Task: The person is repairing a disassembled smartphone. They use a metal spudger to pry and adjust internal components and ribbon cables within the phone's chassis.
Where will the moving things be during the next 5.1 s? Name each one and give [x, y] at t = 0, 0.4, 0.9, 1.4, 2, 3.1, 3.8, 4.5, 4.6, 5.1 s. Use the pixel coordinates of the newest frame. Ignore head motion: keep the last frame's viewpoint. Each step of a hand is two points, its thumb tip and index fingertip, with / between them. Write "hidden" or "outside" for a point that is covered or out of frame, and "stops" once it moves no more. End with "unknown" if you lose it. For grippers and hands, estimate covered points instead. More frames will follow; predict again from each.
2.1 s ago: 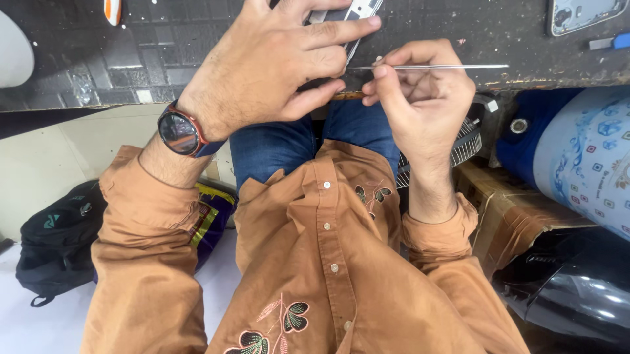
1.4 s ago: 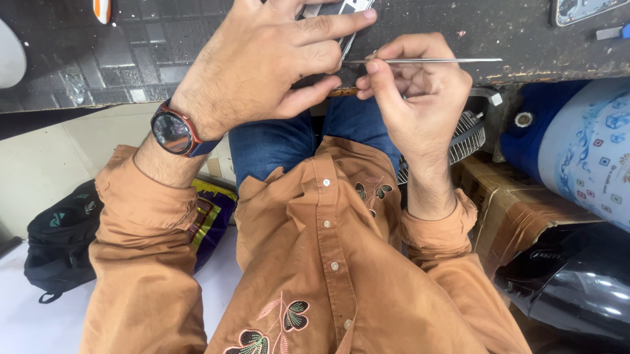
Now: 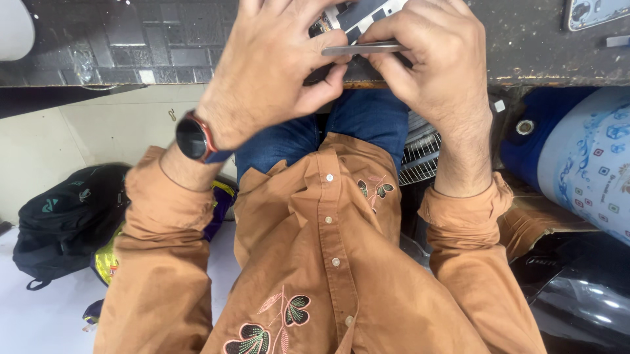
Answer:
flat metal tweezers (pry tool): [392, 47] [392, 32] [408, 16] [399, 26] [389, 38] hidden [440, 74] stops
white open smartphone chassis: [362, 16] [353, 12] [359, 18] [371, 13] [370, 19] [384, 18] stops
left hand: [329, 71]/[330, 51] [350, 61]/[338, 52] [357, 48]/[339, 43] [355, 49]/[385, 42] [350, 49]/[357, 18] [358, 51]/[380, 46] stops
right hand: [380, 48]/[377, 42] [377, 43]/[378, 33] [379, 40]/[387, 18] [395, 31]/[415, 10] [376, 56]/[384, 32] [420, 2]/[437, 2] [407, 61]/[416, 53] [401, 63]/[408, 55] stops

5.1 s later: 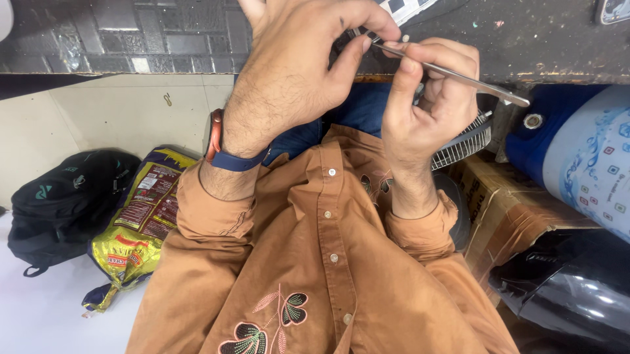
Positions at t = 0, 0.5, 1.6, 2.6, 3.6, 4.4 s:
flat metal tweezers (pry tool): [448, 73] [450, 70] [466, 64] [480, 58] [501, 52] [528, 36]
left hand: [363, 42]/[384, 36] [361, 39]/[385, 35] [355, 44]/[377, 21] [358, 43]/[373, 22] [356, 42]/[397, 22] [357, 44]/[399, 21]
right hand: [410, 53]/[417, 46] [408, 51]/[418, 42] [430, 40]/[438, 30] [448, 32]/[455, 23] [470, 24]/[479, 18] [493, 15]/[501, 3]

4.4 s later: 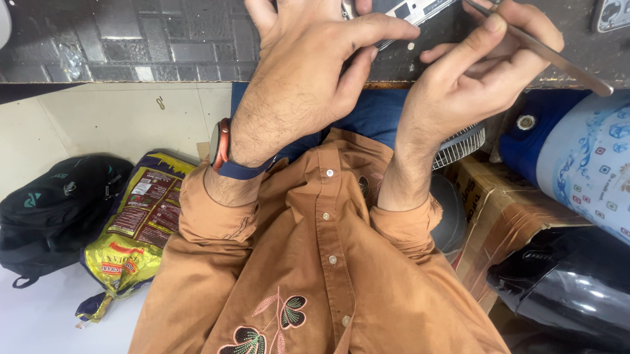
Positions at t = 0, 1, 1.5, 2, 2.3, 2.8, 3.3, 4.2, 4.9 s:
flat metal tweezers (pry tool): [532, 43] [538, 42] [547, 40] [549, 13] outside [558, 2] [505, 21] [483, 37] [481, 39]
white open smartphone chassis: [402, 5] [397, 13] [408, 19] [421, 1] outside outside outside outside outside
left hand: [364, 49]/[407, 27] [372, 53]/[429, 16] [427, 15]/[424, 1] unknown
right hand: [497, 22]/[505, 11] [495, 19]/[507, 8] [493, 14]/[512, 4] outside outside outside [444, 17]/[483, 6] [419, 26]/[456, 17] [416, 28]/[449, 22]

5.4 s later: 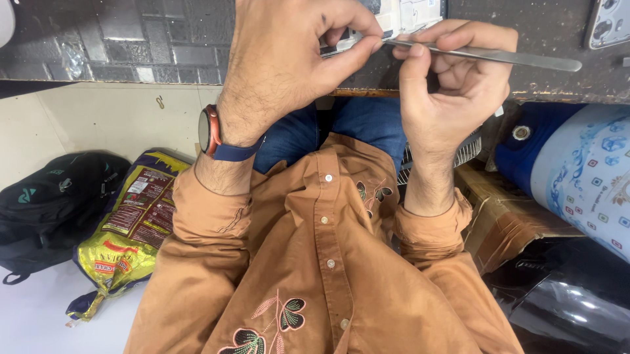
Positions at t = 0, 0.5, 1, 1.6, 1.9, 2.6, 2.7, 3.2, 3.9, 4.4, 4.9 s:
flat metal tweezers (pry tool): [480, 53] [475, 57] [481, 57] [480, 62] [501, 44] [489, 56] [489, 57] [489, 61] [486, 65] stops
white open smartphone chassis: [380, 11] [383, 12] [385, 13] [386, 15] [388, 15] [389, 14] [389, 13] [392, 15] stops
right hand: [416, 39]/[452, 32] [409, 41]/[442, 37] [415, 39]/[449, 35] [410, 36]/[435, 35] [430, 30]/[455, 27] [421, 36]/[445, 32] [421, 36]/[445, 32] [420, 38]/[445, 35] [422, 39]/[445, 36] [421, 36]/[438, 35] [421, 37]/[440, 35]

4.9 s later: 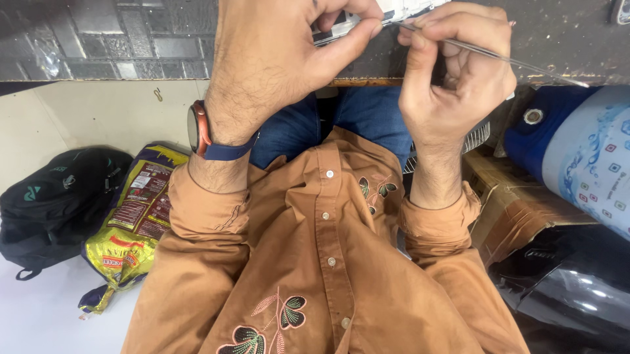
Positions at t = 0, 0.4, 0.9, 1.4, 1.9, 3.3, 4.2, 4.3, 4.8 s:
flat metal tweezers (pry tool): [486, 52] [481, 61] [479, 62] [506, 34] [508, 31] [499, 46] [505, 40] [513, 29] [403, 142]
white open smartphone chassis: [384, 3] [383, 3] [384, 3] [387, 5] [386, 7] outside [381, 1] outside [338, 110]
left hand: [363, 29]/[365, 12] [362, 27]/[365, 12] [363, 29]/[365, 15] [365, 34]/[371, 8] [364, 34]/[369, 9] [365, 30]/[365, 24] [364, 33]/[366, 24] [362, 35]/[362, 26] [342, 150]/[340, 141]
right hand: [417, 21]/[437, 18] [417, 27]/[434, 23] [413, 24]/[432, 21] [418, 14]/[441, 9] [420, 12]/[444, 6] [424, 15]/[441, 11] [418, 14]/[440, 8] [417, 17]/[436, 11] [371, 131]/[382, 126]

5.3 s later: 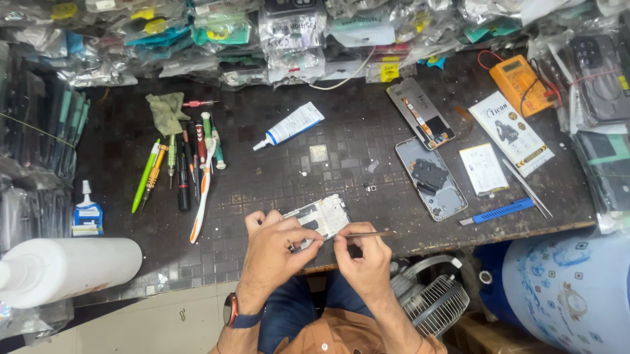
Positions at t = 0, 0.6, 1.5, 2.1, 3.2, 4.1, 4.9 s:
flat metal tweezers (pry tool): [362, 234] [366, 219] [369, 187] [373, 183] [372, 171] [429, 169] [370, 167]
white open smartphone chassis: [313, 219] [315, 202] [318, 163] [320, 156] [319, 157] [312, 158] [313, 154]
left hand: [320, 247]/[318, 243] [322, 228]/[319, 223] [323, 191]/[319, 187] [324, 185]/[320, 180] [326, 184]/[321, 177] [300, 166]/[296, 162] [304, 187]/[309, 179]
right hand: [337, 233]/[343, 228] [339, 215]/[346, 211] [344, 184]/[350, 178] [351, 174]/[351, 166] [353, 170]/[359, 160] [402, 159]/[410, 153] [343, 170]/[350, 161]

